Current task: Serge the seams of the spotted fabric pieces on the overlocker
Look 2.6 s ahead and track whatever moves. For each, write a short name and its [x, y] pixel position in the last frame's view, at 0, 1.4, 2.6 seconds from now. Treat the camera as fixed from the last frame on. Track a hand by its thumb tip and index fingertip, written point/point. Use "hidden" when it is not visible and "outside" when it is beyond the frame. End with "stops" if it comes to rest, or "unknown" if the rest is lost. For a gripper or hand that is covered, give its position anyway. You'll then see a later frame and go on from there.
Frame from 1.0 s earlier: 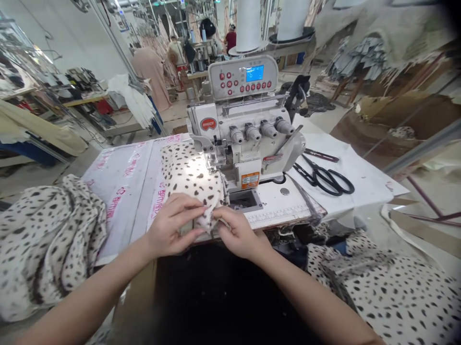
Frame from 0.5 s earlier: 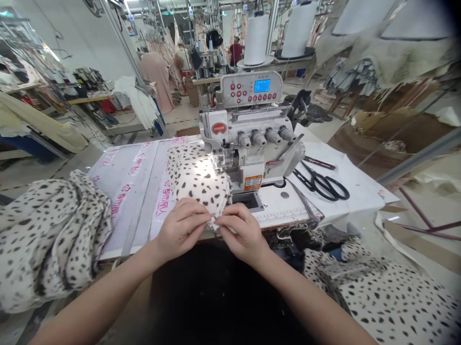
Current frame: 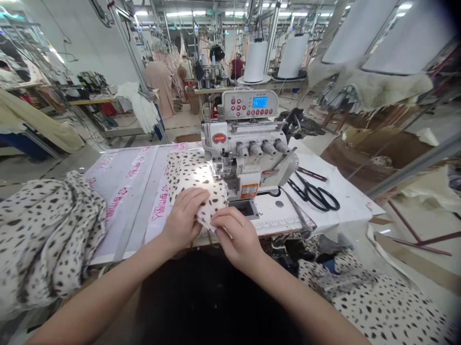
spotted fabric piece: [196, 184] [173, 168] outside
left hand: [202, 213]/[210, 199] [198, 160]/[196, 159] outside
right hand: [220, 229]/[209, 230] [232, 219]/[233, 216] outside

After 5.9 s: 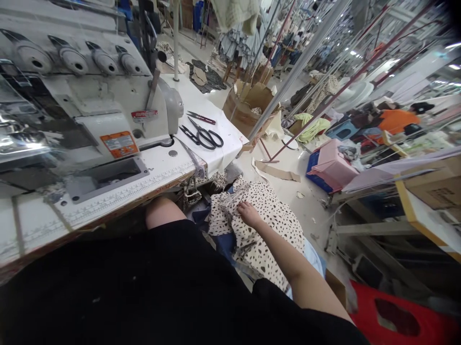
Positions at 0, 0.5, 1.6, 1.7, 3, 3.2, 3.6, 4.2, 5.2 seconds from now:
spotted fabric piece: [226, 211] [181, 218] [100, 300] [104, 297] hidden hidden outside outside outside
right hand: [238, 215]/[237, 212] [188, 231]/[194, 229] [92, 272]/[75, 278] [96, 271]/[75, 277] [19, 290]/[11, 289] outside [58, 215]/[52, 211] [27, 142]/[32, 148] [49, 236]/[89, 231]

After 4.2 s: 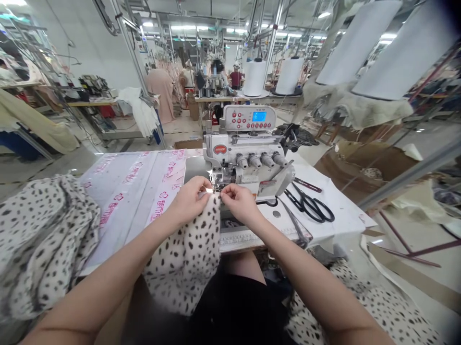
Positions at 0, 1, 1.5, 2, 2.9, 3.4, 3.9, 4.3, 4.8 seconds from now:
spotted fabric piece: [186, 251] [198, 240] [198, 226] [189, 219] [193, 199] [198, 200] [199, 196] [197, 190] [200, 194]
left hand: [207, 192]/[211, 190] [214, 205]/[223, 199] [198, 183]/[196, 176] [165, 206]/[164, 200] [174, 178]/[157, 163] [210, 210]/[220, 201] [213, 207]/[223, 198] [212, 208]/[223, 200] [207, 221]/[218, 215]
right hand: [223, 195]/[222, 198] [216, 255]/[232, 263] [215, 253]/[218, 256] [210, 260]/[216, 261] [207, 229]/[206, 227] [209, 234]/[217, 247] [204, 244]/[211, 256] [209, 228]/[225, 240] [217, 239]/[217, 243]

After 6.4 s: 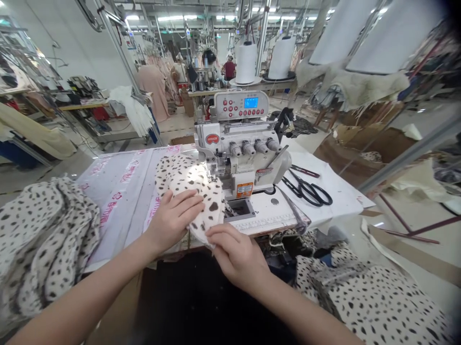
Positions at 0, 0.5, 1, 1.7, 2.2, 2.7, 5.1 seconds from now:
spotted fabric piece: [192, 188] [189, 176] [176, 169] [170, 171] [162, 291] [16, 325] hidden
stack of spotted fabric pieces: [46, 241] [46, 241] [46, 241] [46, 241] [46, 241] [46, 241] outside
left hand: [192, 210]/[205, 204] [188, 195]/[206, 189] [189, 185]/[198, 188] [178, 188]/[191, 176] [152, 280]/[157, 226] outside unknown
right hand: [216, 241]/[205, 244] [220, 214]/[214, 214] [222, 191]/[214, 191] [230, 215]/[229, 215] [178, 288]/[179, 269] [63, 272]/[81, 238] outside

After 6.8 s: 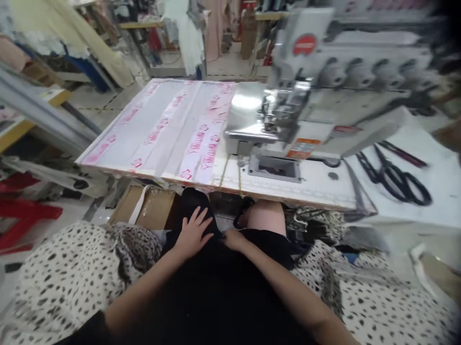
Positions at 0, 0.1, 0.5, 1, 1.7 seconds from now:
left hand: [211, 232]/[213, 217] [215, 219]/[213, 204] [231, 242]/[225, 241] [226, 264]/[220, 258] [224, 265]/[221, 258]
right hand: [222, 233]/[221, 231] [232, 218]/[230, 215] [232, 239]/[231, 234] [262, 254]/[256, 246] [247, 261]/[244, 251]

